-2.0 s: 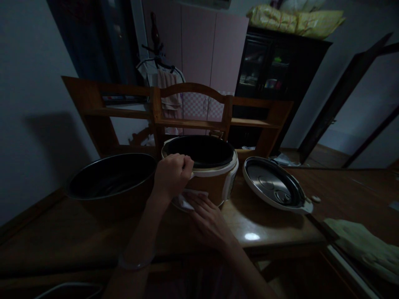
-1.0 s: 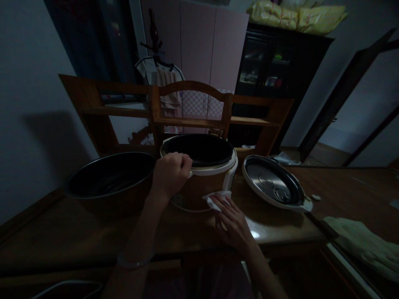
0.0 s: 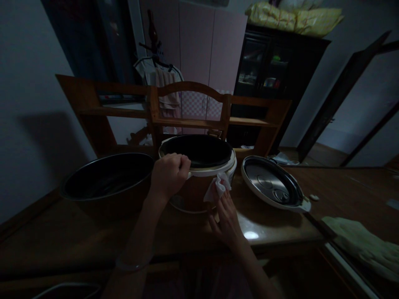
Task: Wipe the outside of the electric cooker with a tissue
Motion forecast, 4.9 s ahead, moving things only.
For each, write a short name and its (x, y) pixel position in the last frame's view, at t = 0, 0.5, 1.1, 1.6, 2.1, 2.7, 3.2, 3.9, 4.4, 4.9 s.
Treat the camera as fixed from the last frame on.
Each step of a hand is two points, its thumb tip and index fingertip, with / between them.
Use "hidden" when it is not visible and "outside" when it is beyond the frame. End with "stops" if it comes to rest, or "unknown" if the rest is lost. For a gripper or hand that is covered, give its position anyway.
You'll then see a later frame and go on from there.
white tissue: (218, 189) (191, 196) (207, 201) (217, 201) (195, 206) (198, 212) (216, 217) (250, 219) stops
left hand: (185, 157)/(188, 165) (185, 158)/(188, 165) (185, 157)/(188, 165) (185, 158)/(188, 166) (185, 157)/(188, 165) (185, 157)/(188, 165) (185, 157)/(188, 165) (191, 157)/(188, 162) (192, 160)/(191, 167) (193, 162)/(196, 166)
right hand: (211, 210)/(214, 187) (193, 220)/(182, 205) (211, 224)/(199, 207) (218, 221)/(208, 203) (198, 232)/(188, 215) (198, 237)/(187, 220) (223, 234)/(213, 221) (259, 223)/(248, 213) (259, 215)/(250, 214) (256, 213)/(248, 219)

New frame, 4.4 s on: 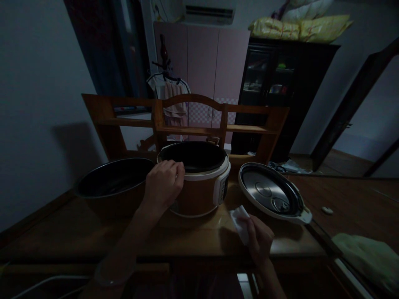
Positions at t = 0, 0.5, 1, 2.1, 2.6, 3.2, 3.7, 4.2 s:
white tissue: (241, 223) (239, 224) (239, 222) (228, 196) (212, 196) (228, 203) (216, 193) (228, 193)
left hand: (182, 165)/(183, 172) (183, 167)/(188, 171) (176, 165)/(185, 169) (173, 162)/(179, 155) (173, 161)/(182, 154) (162, 163)/(181, 161) (163, 165)/(182, 162) (163, 166)/(182, 164)
right hand: (250, 223)/(241, 221) (246, 220)/(239, 227) (246, 220)/(239, 225) (230, 208)/(236, 191) (205, 214)/(209, 194) (227, 215)/(233, 197) (206, 205)/(220, 187) (219, 208)/(233, 191)

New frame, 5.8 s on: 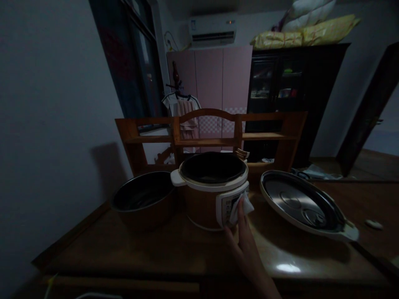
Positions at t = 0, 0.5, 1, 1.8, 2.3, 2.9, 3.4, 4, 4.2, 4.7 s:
white tissue: (241, 208) (243, 207) (249, 205) (261, 202) (232, 211) (246, 204) (244, 211) (237, 212) (244, 209) (241, 207)
right hand: (229, 226)/(243, 202) (229, 223)/(243, 202) (239, 222)/(251, 202) (250, 218)/(265, 201) (221, 238)/(229, 212) (232, 220)/(246, 198) (232, 228)/(247, 205) (223, 233)/(238, 208) (229, 228)/(245, 206) (227, 223)/(242, 201)

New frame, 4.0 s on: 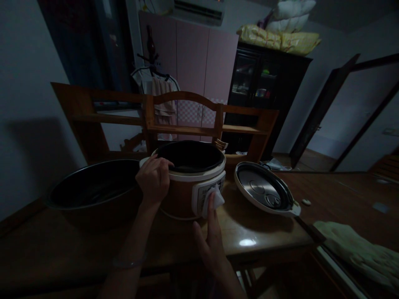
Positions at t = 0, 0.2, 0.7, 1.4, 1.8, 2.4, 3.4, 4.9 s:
white tissue: (213, 200) (219, 198) (216, 196) (226, 191) (214, 197) (224, 207) (218, 201) (228, 203)
right hand: (197, 222)/(213, 196) (203, 217)/(221, 194) (201, 212)/(218, 190) (211, 205)/(230, 187) (199, 218)/(215, 194) (209, 222)/(230, 206) (204, 218)/(221, 199) (218, 215)/(234, 201)

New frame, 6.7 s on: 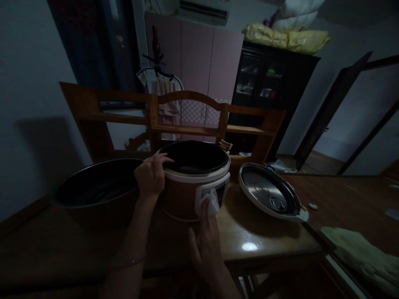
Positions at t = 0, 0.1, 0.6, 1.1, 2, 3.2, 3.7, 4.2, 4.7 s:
white tissue: (210, 203) (200, 209) (183, 199) (181, 222) (197, 196) (197, 218) (200, 209) (198, 207) (199, 214)
right hand: (193, 231)/(206, 203) (188, 238)/(197, 208) (180, 228)/(177, 200) (185, 248)/(180, 219) (202, 217)/(191, 205) (203, 236)/(195, 230) (209, 233)/(194, 219) (203, 227)/(195, 222) (207, 235)/(197, 229)

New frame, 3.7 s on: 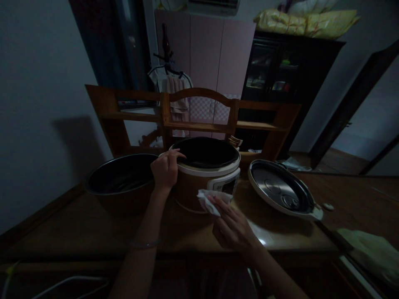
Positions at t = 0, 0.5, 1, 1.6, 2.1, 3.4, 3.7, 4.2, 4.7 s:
white tissue: (211, 201) (209, 200) (210, 207) (253, 206) (239, 189) (231, 190) (238, 192) (242, 193) (260, 192)
right hand: (220, 223)/(207, 210) (214, 218)/(206, 214) (217, 226)/(208, 220) (259, 218)/(253, 202) (233, 203)/(241, 186) (220, 212)/(232, 189) (232, 204)/(245, 185) (254, 201)/(246, 189) (257, 205)/(258, 189)

